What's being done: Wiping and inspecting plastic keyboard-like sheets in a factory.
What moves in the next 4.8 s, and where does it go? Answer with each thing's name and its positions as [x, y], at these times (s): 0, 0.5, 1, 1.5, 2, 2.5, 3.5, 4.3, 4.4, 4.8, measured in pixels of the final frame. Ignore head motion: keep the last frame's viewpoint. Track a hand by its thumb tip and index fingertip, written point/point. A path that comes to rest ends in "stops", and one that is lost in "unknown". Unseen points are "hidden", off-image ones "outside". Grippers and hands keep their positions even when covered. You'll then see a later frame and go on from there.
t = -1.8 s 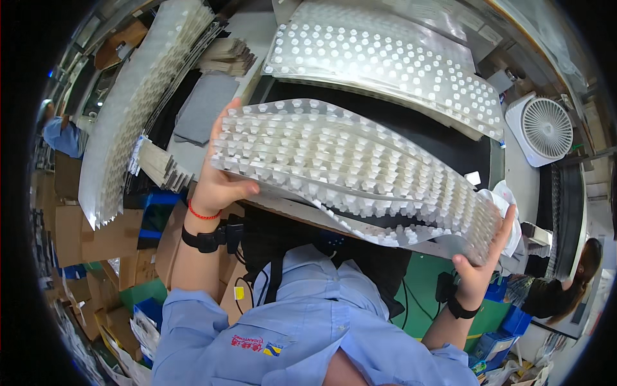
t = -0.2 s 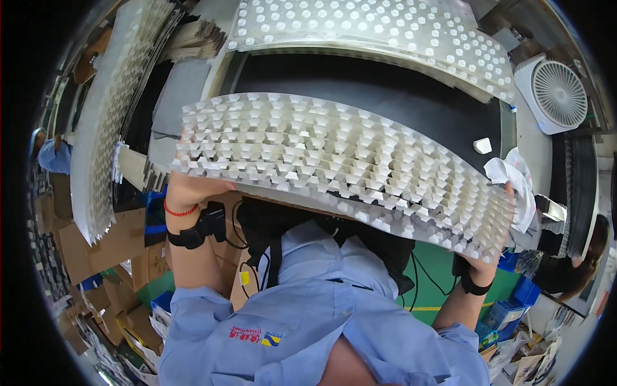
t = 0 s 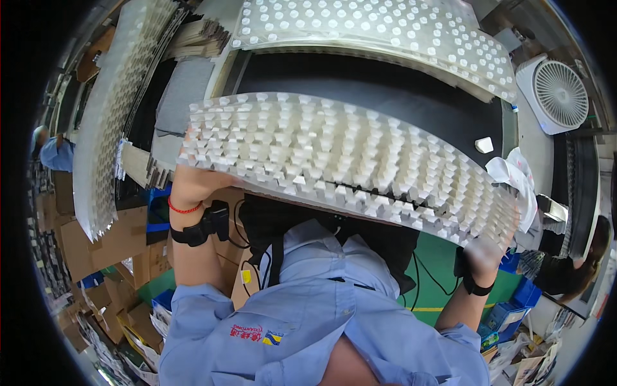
stack of translucent keyboard sheets: [352, 162] [352, 186] [353, 173] [335, 173] [330, 170] [330, 188] [355, 206] [367, 210] [361, 212] [347, 202]
left hand: [240, 177]/[217, 117] [196, 164]/[189, 122] [234, 152]/[203, 107] [198, 206]/[187, 191] [280, 212]/[310, 183] [281, 218]/[303, 192] [209, 179]/[235, 163] [212, 207]/[208, 166] [207, 214]/[200, 172] [208, 214]/[199, 174]
right hand: [492, 219]/[500, 198] [498, 239]/[524, 232] [525, 212]/[515, 181] [524, 256]/[545, 197] [299, 152]/[307, 109] [350, 188]/[344, 106] [504, 245]/[485, 223] [483, 248]/[484, 209] [469, 249]/[479, 212] [476, 249]/[492, 205]

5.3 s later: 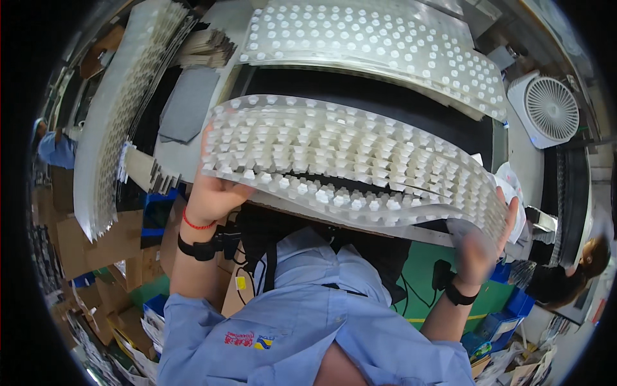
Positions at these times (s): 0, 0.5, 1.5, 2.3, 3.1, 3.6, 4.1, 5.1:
stack of translucent keyboard sheets: [352, 162] [356, 159] [365, 157] [377, 150] [84, 126] [101, 127] [96, 132] [96, 122]
left hand: [251, 187]/[225, 121] [256, 190]/[228, 116] [272, 184]/[255, 119] [273, 185]/[256, 124] [65, 236]/[72, 206] [68, 238]/[72, 210] [77, 241]/[62, 226] [95, 240]/[64, 227]
right hand: [468, 237]/[513, 197] [478, 242]/[511, 191] [474, 241]/[499, 194] [487, 223]/[491, 210] unknown

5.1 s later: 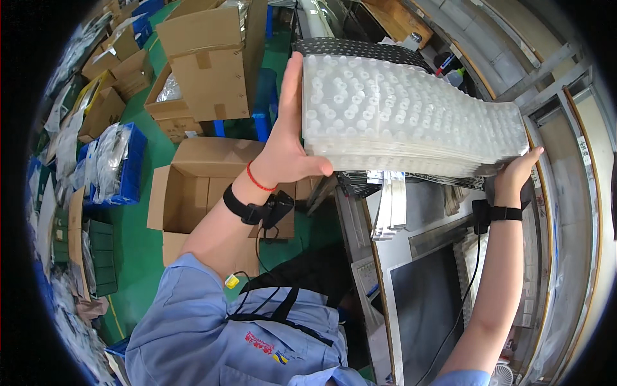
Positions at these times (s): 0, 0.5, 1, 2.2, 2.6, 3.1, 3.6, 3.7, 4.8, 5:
stack of translucent keyboard sheets: [410, 108] [408, 113] [410, 116] [434, 118] stops
clear keyboard membrane sheet with white domes: [483, 292] [483, 292] [483, 292] [483, 292] [483, 292] [484, 304] [521, 283] [508, 287] [415, 335] [412, 333]
left hand: [330, 175]/[291, 59] [260, 47]/[322, 47] [338, 33]/[366, 74] [237, 103]/[241, 111] [351, 303]/[376, 293] [471, 304]/[487, 301] [513, 284]/[514, 274] [472, 305]/[477, 300] [417, 361]/[437, 353] [414, 363]/[435, 355]
right hand: [540, 147]/[520, 135] [484, 184]/[461, 175] [400, 145]/[414, 168] [446, 279]/[441, 247] [413, 370]/[416, 366] outside/[430, 384] outside/[428, 379] outside/[432, 374] [414, 380]/[423, 371] [414, 380]/[425, 372]

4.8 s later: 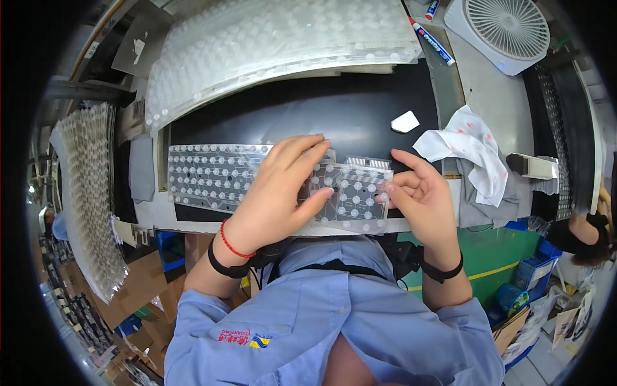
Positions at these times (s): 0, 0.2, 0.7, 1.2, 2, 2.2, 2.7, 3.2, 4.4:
clear keyboard membrane sheet with white domes: [275, 183] [273, 184] [265, 191] [260, 198] [263, 200] [263, 200] [264, 203] stops
small white eraser: [405, 122] [405, 122] [405, 122] [412, 125] [363, 196] [376, 202] [380, 198] [331, 198] [365, 195]
left hand: [322, 191]/[327, 146] [328, 193]/[335, 147] [299, 199]/[310, 188] [301, 205]/[307, 200] [316, 215]/[312, 207] [312, 212]/[309, 204] stops
right hand: [387, 187]/[390, 155] [383, 190]/[392, 154] [393, 187]/[407, 147] [413, 134]/[411, 113] [368, 205]/[364, 192] [382, 210]/[378, 198] [380, 206]/[379, 194] [344, 204]/[336, 192] [368, 201]/[364, 190]

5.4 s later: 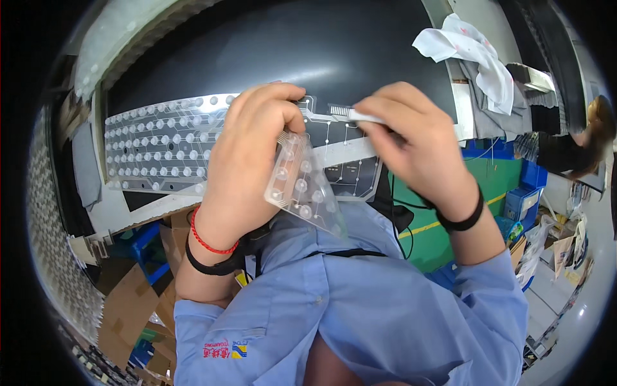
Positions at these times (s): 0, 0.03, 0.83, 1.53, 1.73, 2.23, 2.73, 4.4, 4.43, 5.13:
small white eraser: [363, 116] [378, 118] [420, 120] [397, 16] [412, 20] stops
white cloth with pink stains: [470, 56] [470, 56] [470, 56] [470, 56] [449, 42] [522, 80] [408, 83] [429, 107] [427, 109] [458, 95]
left hand: [295, 144]/[294, 126] [292, 145]/[292, 125] [294, 144]/[293, 127] [291, 148]/[295, 134] [298, 157]/[296, 142] [299, 162]/[295, 143] [291, 164]/[292, 145] [285, 163]/[281, 145] [287, 164]/[282, 145] [278, 159]/[275, 142]
right hand: [386, 123]/[383, 111] [381, 124]/[378, 113] [415, 124]/[412, 113] [404, 21]/[405, 8] [447, 57]/[470, 33] [543, 87]/[545, 71] [434, 102]/[430, 72] [438, 109]/[444, 78] [437, 111]/[442, 80] [485, 118]/[462, 86]

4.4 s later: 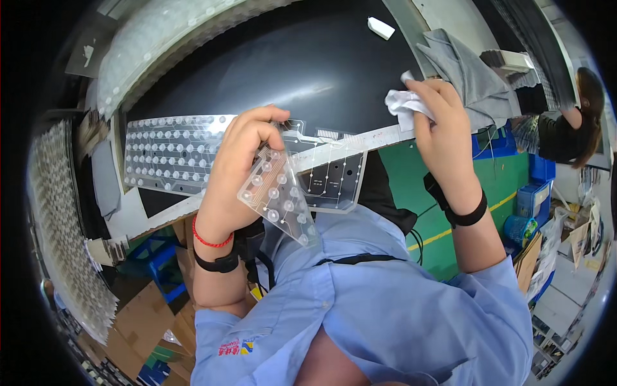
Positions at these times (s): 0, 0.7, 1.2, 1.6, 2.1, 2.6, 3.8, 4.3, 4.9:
clear keyboard membrane sheet with white domes: [241, 159] [238, 160] [243, 160] [236, 162] [205, 126] [220, 124] [256, 137] [267, 135] outside
white cloth with pink stains: [405, 104] [426, 84] [452, 109] [406, 84] [381, 78] [374, 96] [423, 58] stops
left hand: [284, 165]/[277, 148] [276, 162]/[272, 146] [259, 165]/[251, 150] [245, 212]/[251, 184] [136, 109]/[143, 83] [203, 100]/[205, 91] [299, 191]/[301, 179] [320, 191]/[316, 178] [218, 191]/[204, 191]
right hand: [417, 106]/[416, 76] [459, 102]/[430, 76] [479, 123]/[457, 100] [430, 95]/[417, 70] [405, 85]/[388, 62] [403, 106]/[374, 74] [444, 102]/[422, 79] [416, 142]/[416, 110] outside

